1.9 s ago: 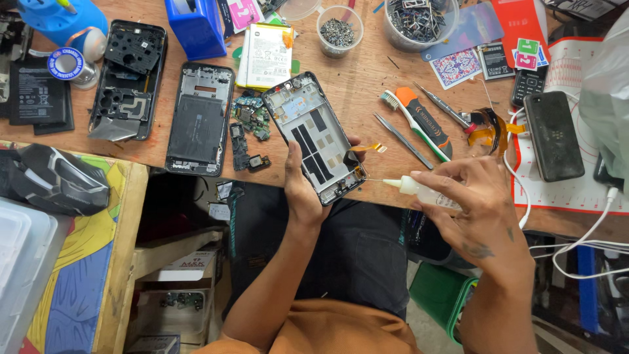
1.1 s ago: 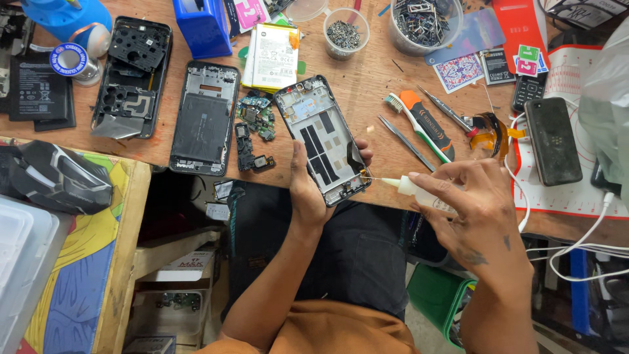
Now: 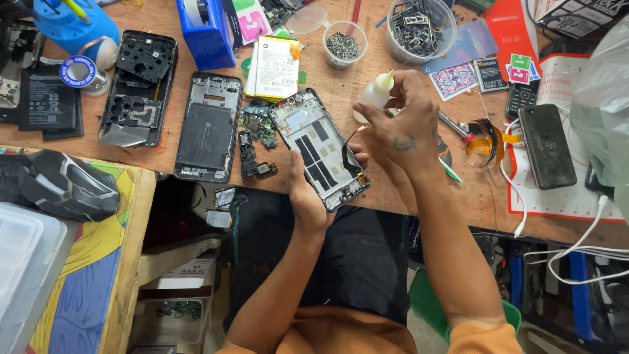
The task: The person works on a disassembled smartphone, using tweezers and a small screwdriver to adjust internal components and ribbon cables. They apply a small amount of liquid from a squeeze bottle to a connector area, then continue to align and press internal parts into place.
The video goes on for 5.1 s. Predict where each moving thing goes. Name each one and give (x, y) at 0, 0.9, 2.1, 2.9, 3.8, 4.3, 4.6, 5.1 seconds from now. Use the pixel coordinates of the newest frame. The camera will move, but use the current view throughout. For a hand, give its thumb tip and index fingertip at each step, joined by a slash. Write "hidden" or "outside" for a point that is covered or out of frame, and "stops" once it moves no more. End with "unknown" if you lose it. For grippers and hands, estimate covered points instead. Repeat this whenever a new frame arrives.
metal tweezers: hidden (405, 154) (407, 188) stops
black and orange ribbon cable: (348, 150) (351, 154) (381, 166) (387, 170) (365, 154) (377, 154) (381, 162) (369, 150)
left hand: (288, 152)/(340, 136) (292, 151)/(341, 136) (304, 158)/(346, 138) (306, 157)/(348, 138) (301, 150)/(348, 138) (306, 151)/(351, 140) (307, 151)/(350, 140) (302, 148)/(346, 136)
right hand: (355, 104)/(383, 86) (424, 163)/(429, 159) (421, 194)/(426, 184) stops

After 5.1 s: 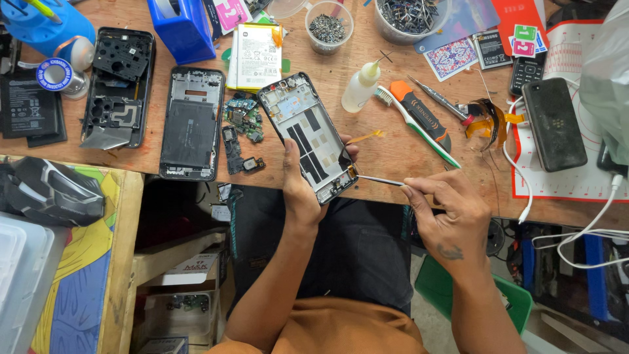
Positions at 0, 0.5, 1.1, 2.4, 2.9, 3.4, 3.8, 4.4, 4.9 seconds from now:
metal tweezers: (393, 183) (393, 182) (394, 182) (392, 186) (389, 187) (404, 181) (392, 145) stops
black and orange ribbon cable: (354, 142) (343, 146) (334, 137) (332, 142) (321, 137) (318, 136) (316, 143) (345, 147) (481, 118)
left hand: (283, 144)/(331, 129) (281, 143)/(331, 129) (281, 141)/(332, 128) (277, 140)/(328, 126) (279, 143)/(328, 126) (312, 146)/(335, 130) (292, 141)/(333, 130) (300, 146)/(336, 137) (276, 143)/(336, 128)
right hand: (406, 187)/(412, 177) (406, 185)/(411, 176) (404, 186)/(408, 180) (403, 190)/(407, 185) (395, 189)/(401, 186) (414, 181)/(420, 178) (400, 149)/(407, 136) (366, 151)/(367, 138) (483, 139)/(491, 135)

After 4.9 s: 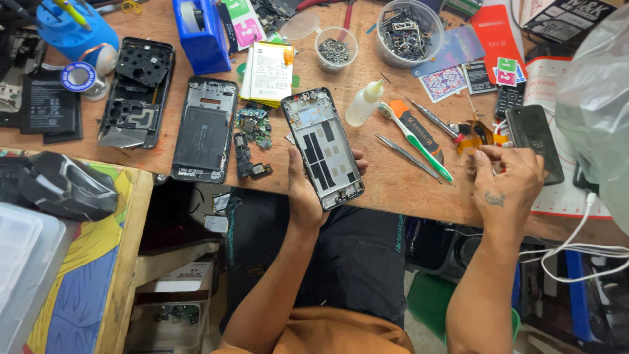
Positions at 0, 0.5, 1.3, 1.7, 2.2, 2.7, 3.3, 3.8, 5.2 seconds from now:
smartphone mid-frame: (322, 148) (322, 149) (321, 149) (319, 147) (316, 148) (319, 148) (331, 156) (330, 154) (341, 159)
orange display flex board: hidden hidden hidden hidden hidden hidden hidden (353, 203) (341, 214)
left hand: (286, 151)/(342, 139) (291, 152)/(342, 141) (291, 152)/(340, 140) (290, 154)/(337, 139) (288, 155)/(336, 138) (290, 156)/(339, 140) (332, 172)/(328, 133) (291, 158)/(351, 146) (310, 152)/(359, 165)
right hand: (477, 153)/(485, 150) (360, 191)/(374, 177) (362, 191)/(373, 174) (329, 217)/(334, 193) (350, 203)/(365, 184) (346, 214)/(372, 187) (345, 219)/(367, 195) (363, 203)/(359, 190) (335, 231)/(341, 209)

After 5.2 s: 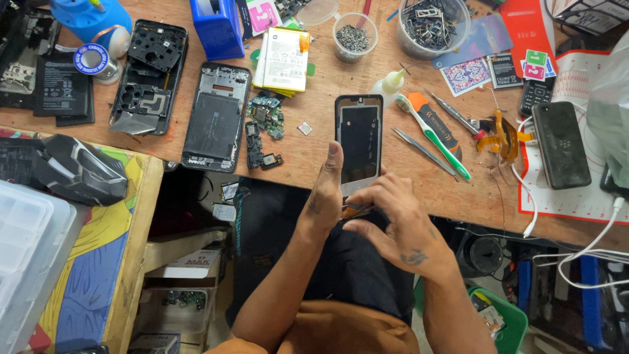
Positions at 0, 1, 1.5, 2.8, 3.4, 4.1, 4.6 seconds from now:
smartphone mid-frame: (358, 152) (353, 156) (351, 158) (342, 148) (367, 146) (350, 149) (345, 151)
metal tweezers: (426, 151) (426, 151) (426, 151) (426, 151) (426, 151) (434, 146) (439, 154)
orange display flex board: (356, 209) (359, 217) (367, 214) (619, 282) hidden hidden hidden
left hand: (327, 144)/(376, 160) (325, 144)/(369, 154) (327, 142)/(370, 156) (311, 149)/(346, 127) (361, 146)/(377, 129) (363, 146)/(358, 142) (353, 153)/(344, 133)
right hand: (349, 226)/(356, 204) (362, 216)/(367, 213) (369, 214)/(373, 213) outside (576, 308)/(581, 300) (430, 147)/(432, 140) (432, 152)/(436, 143)

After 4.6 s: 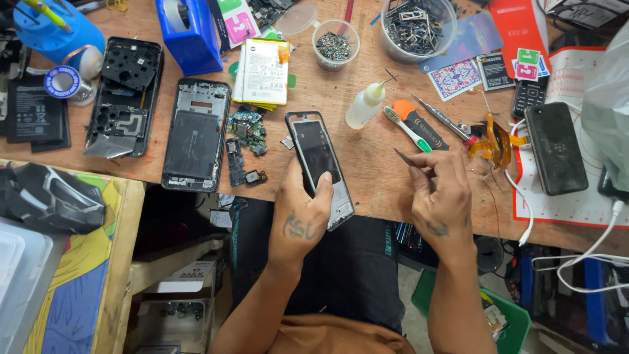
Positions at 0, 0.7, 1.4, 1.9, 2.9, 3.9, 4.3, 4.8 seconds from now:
metal tweezers: (419, 169) (398, 219) (371, 219) (368, 215) (366, 214) (367, 208) (379, 209) (371, 210)
left hand: (327, 173)/(318, 151) (338, 186)/(295, 132) (337, 187)/(303, 135) (335, 188)/(301, 135) stops
right hand: (412, 166)/(415, 158) (375, 226)/(381, 199) (360, 209)/(366, 207) (355, 204)/(362, 205) (356, 203)/(363, 203) (355, 199)/(363, 201) (366, 198)/(373, 199) (357, 196)/(362, 195)

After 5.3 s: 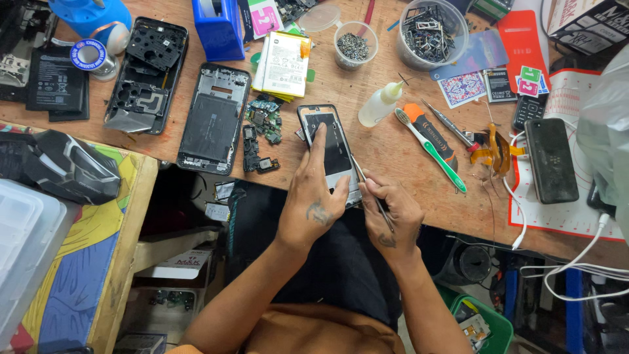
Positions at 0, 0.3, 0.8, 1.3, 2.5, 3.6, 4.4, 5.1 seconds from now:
metal tweezers: (374, 195) (379, 192) (394, 184) (372, 172) (415, 204) (563, 289) (425, 201) (396, 226)
left hand: (348, 179)/(316, 123) (349, 177)/(322, 126) (347, 182)/(327, 125) (343, 183)/(317, 124) (344, 180)/(315, 121) (344, 180)/(315, 122) (343, 179)/(303, 115) (335, 170)/(299, 116)
right hand: (361, 184)/(371, 186) (368, 184)/(372, 185) (373, 171)/(370, 160) (354, 156)/(358, 156) (388, 187)/(395, 191) (514, 282)/(530, 282) (410, 189)/(406, 178) (392, 217)/(389, 210)

